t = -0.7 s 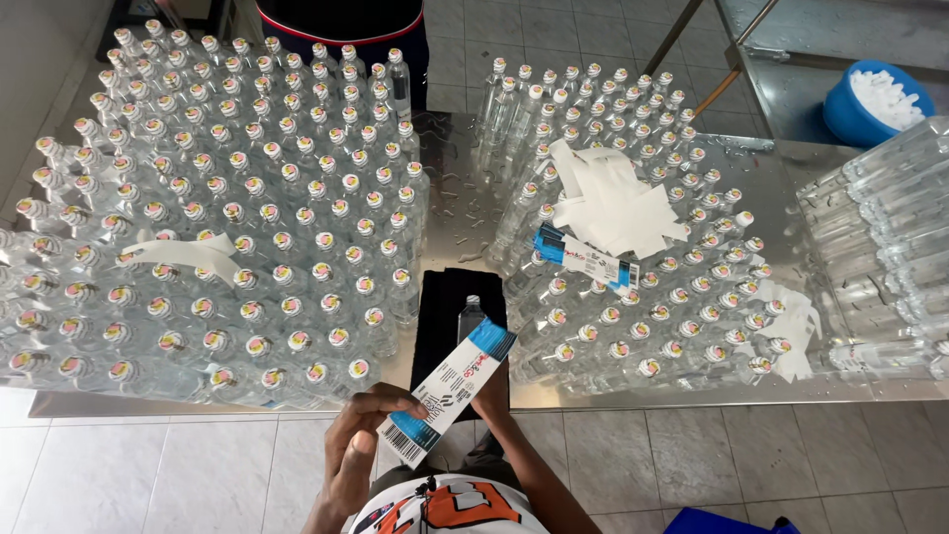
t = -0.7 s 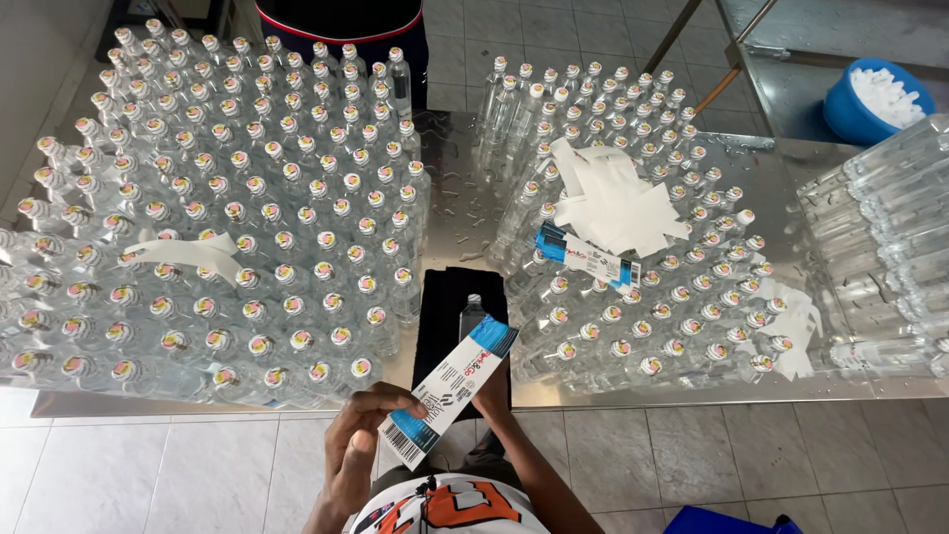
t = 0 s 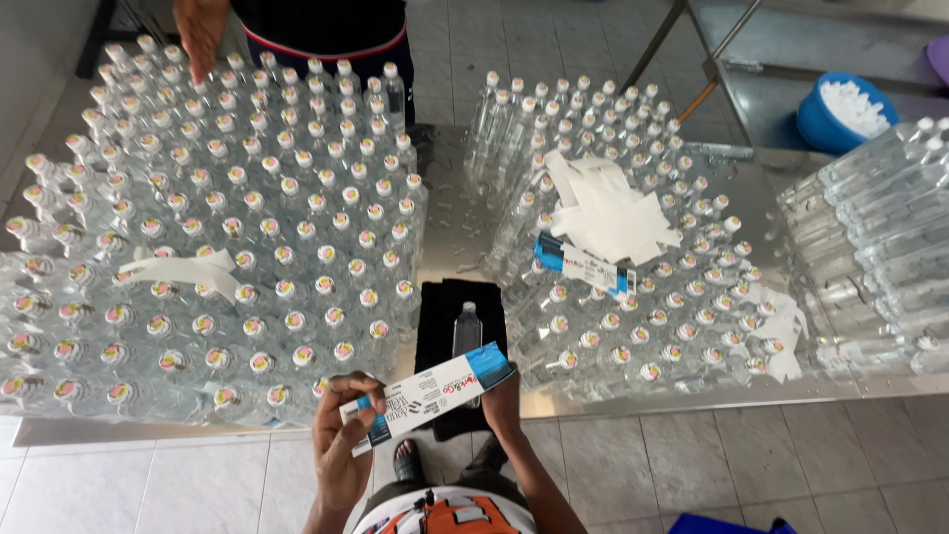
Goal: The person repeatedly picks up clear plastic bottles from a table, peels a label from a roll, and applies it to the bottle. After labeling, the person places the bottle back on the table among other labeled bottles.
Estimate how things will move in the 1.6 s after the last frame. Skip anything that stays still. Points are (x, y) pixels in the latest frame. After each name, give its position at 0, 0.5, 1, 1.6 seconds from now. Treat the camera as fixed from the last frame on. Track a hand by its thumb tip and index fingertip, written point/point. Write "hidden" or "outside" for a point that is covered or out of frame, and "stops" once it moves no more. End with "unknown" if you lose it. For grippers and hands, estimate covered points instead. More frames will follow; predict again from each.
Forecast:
blue and white bottle label: (436, 393) (455, 387) (475, 377) (458, 379)
left hand: (368, 414)/(374, 390) (438, 406)/(441, 381) (441, 392)/(431, 355) (432, 367)/(437, 365)
right hand: (482, 376)/(480, 371) (494, 382)/(465, 385) (460, 373)/(459, 341) (488, 412)/(495, 370)

